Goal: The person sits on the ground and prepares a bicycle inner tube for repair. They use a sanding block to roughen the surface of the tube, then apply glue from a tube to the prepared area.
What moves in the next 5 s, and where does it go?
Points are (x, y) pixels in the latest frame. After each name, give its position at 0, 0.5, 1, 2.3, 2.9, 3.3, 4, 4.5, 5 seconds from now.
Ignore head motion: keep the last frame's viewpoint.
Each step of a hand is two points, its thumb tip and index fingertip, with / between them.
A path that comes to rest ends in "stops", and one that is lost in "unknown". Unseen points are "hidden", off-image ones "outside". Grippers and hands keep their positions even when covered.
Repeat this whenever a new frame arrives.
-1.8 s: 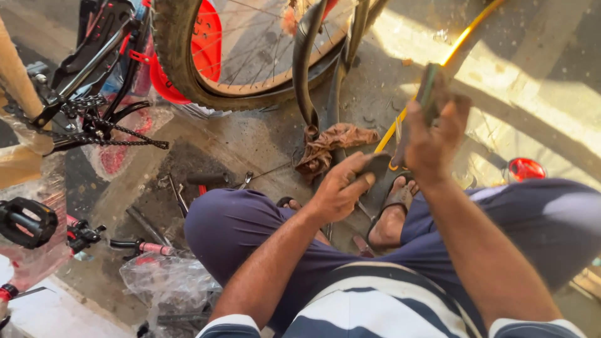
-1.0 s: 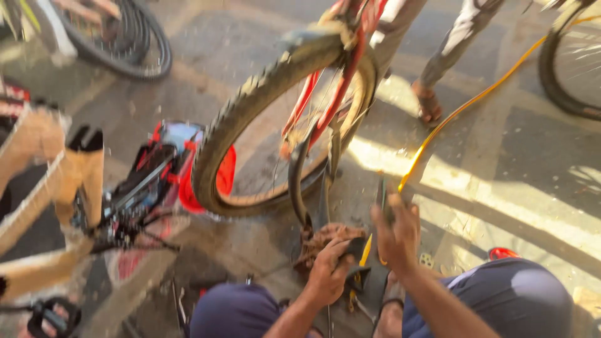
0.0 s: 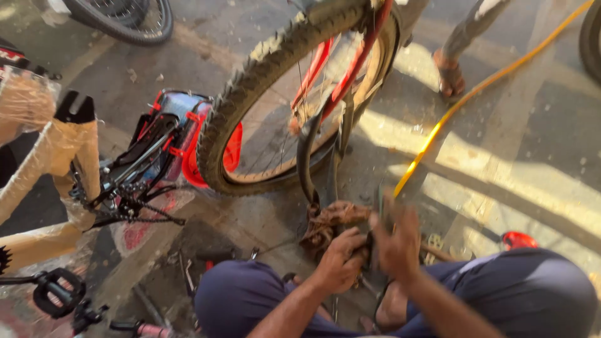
green sanding block: (383, 221) (393, 185) (400, 206) (374, 252) (399, 185) (402, 185) (389, 195) (408, 192) (378, 245)
black rubber patch: (364, 244) (370, 237) (365, 228) (361, 246) (370, 240) (370, 240) (368, 246) (371, 237) (362, 241)
right hand: (374, 219)/(385, 193) (385, 191)/(396, 166) (384, 214)/(393, 195) (369, 240)/(377, 213) (391, 198)/(402, 175) (391, 197)/(402, 179) (383, 204)/(393, 192) (391, 199)/(402, 183) (372, 235)/(380, 208)

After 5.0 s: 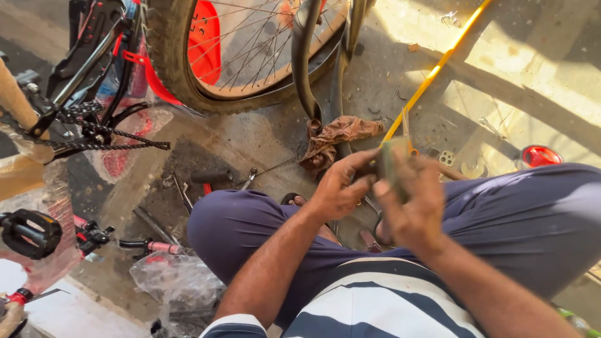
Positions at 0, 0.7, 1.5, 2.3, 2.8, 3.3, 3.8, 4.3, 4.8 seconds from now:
green sanding block: (393, 174) (428, 92) (424, 98) (395, 160) (390, 144) (415, 100) (422, 116) (390, 182) (395, 136)
black rubber patch: (372, 167) (384, 164) (370, 153) (368, 161) (372, 176) (384, 170) (377, 162) (371, 168) (374, 171)
left hand: (375, 181)/(386, 157) (377, 181)/(383, 149) (367, 165)/(373, 150) (363, 165)/(370, 157) (374, 178)/(381, 169) (374, 179)/(384, 169) (368, 172)/(385, 155) (370, 176)/(386, 160) (374, 178)/(388, 166)
right hand: (387, 162)/(404, 129) (402, 115)/(425, 84) (409, 108)/(430, 74) (382, 163)/(383, 155) (381, 145)/(395, 111) (402, 113)/(421, 78) (403, 133)/(426, 94) (385, 165)/(400, 132) (388, 144)/(405, 111)

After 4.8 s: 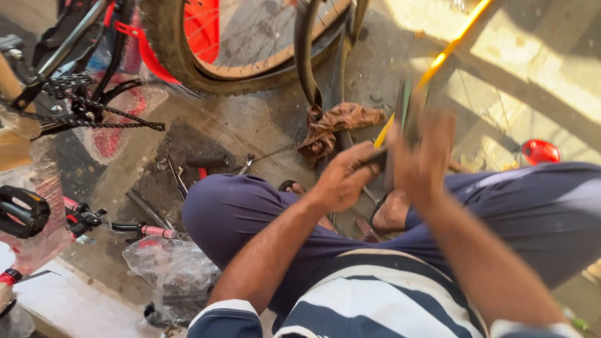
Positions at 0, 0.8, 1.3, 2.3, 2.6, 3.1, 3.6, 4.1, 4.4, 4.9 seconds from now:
green sanding block: (403, 122) (404, 112) (440, 80) (415, 147) (434, 79) (441, 105) (406, 178) (406, 142) (407, 176) (410, 142)
black rubber patch: (377, 158) (382, 156) (390, 157) (378, 146) (385, 153) (383, 156) (382, 158) (382, 169) (383, 158) (384, 162)
left hand: (378, 165)/(392, 153) (378, 168)/(390, 146) (377, 168)/(390, 149) (371, 154)/(380, 146) (375, 162)/(381, 155) (372, 166)/(383, 153) (371, 168)/(389, 152) (378, 174)/(398, 155) (376, 168)/(395, 149) (378, 167)/(389, 160)
right hand: (395, 130)/(416, 96) (397, 123)/(417, 93) (414, 101)/(435, 76) (401, 162)/(415, 124) (408, 96)/(438, 58) (415, 124)/(434, 102) (401, 148)/(420, 122) (400, 141)/(416, 117) (411, 145)/(431, 127) (403, 139)/(421, 116)

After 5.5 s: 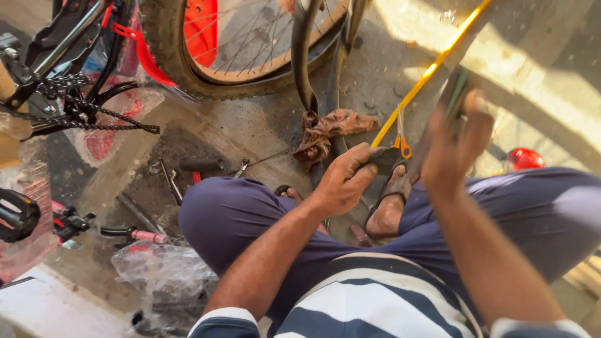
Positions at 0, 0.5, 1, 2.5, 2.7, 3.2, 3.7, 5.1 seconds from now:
green sanding block: (448, 108) (399, 173) (402, 139) (394, 176) (415, 95) (443, 99) (403, 162) (375, 156)
black rubber patch: (384, 160) (376, 160) (376, 164) (374, 160) (384, 164) (382, 152) (378, 151) (360, 161)
left hand: (371, 170)/(385, 160) (370, 171)/(389, 151) (371, 175)/(387, 153) (374, 172)/(388, 147) (375, 174)/(388, 151) (372, 166)/(380, 154) (373, 167)/(382, 156) (361, 166)/(366, 159)
right hand: (425, 125)/(440, 117) (402, 155)/(420, 135) (395, 137)/(416, 108) (394, 156)/(418, 124) (403, 110)/(427, 74) (415, 117)/(439, 91) (386, 166)/(405, 137) (370, 157)/(382, 126)

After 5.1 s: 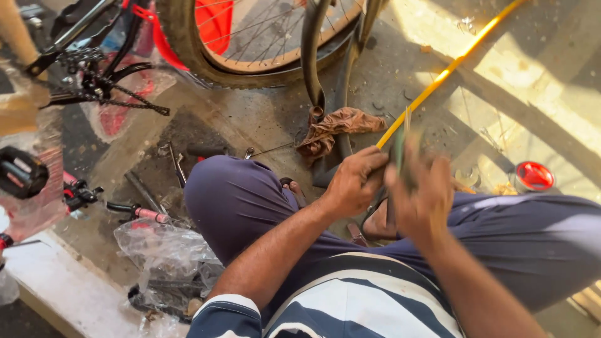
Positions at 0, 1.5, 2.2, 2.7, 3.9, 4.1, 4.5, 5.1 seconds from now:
green sanding block: (401, 164) (467, 112) (379, 163) (413, 152) (424, 99) (430, 138) (429, 143) (417, 111)
black rubber patch: (384, 167) (386, 151) (375, 138) (369, 131) (388, 149) (387, 143) (386, 148) (386, 158)
left hand: (385, 172)/(390, 165) (380, 165)/(387, 160) (269, 4)/outside (363, 145)/(371, 135) (379, 160)/(386, 154) (379, 155)/(392, 147) (378, 160)/(395, 149) (377, 169)/(394, 156)
right hand: (395, 165)/(412, 135) (442, 122)/(463, 103) (372, 173)/(377, 148) (406, 149)/(420, 122) (410, 111)/(432, 90) (416, 148)/(431, 127) (415, 154)/(432, 134) (410, 121)/(429, 99)

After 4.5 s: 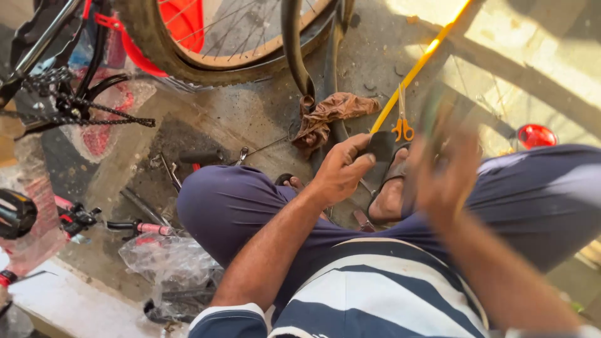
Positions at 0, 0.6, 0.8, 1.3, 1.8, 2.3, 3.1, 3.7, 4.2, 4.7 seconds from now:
green sanding block: (425, 136) (408, 100) (429, 132) (398, 167) (408, 108) (442, 76) (434, 95) (415, 172) (406, 146) (422, 103)
black rubber patch: (380, 146) (381, 156) (381, 146) (379, 159) (381, 156) (388, 149) (388, 151) (381, 150) (381, 160) (385, 159)
left hand: (374, 159)/(390, 145) (373, 169)/(389, 152) (371, 162)/(388, 142) (377, 170)/(398, 148) (378, 170)/(390, 157) (379, 165)/(389, 157) (377, 164)/(381, 157) (374, 163)/(389, 148) (375, 168)/(394, 146) (375, 171)/(394, 147)
right hand: (413, 150)/(428, 126) (401, 112)/(419, 86) (415, 142)/(429, 118) (400, 159)/(414, 135) (399, 118)/(417, 99) (423, 98)/(446, 78) (416, 109)/(439, 87) (406, 164)/(419, 139) (403, 149)/(423, 123) (411, 111)/(428, 100)

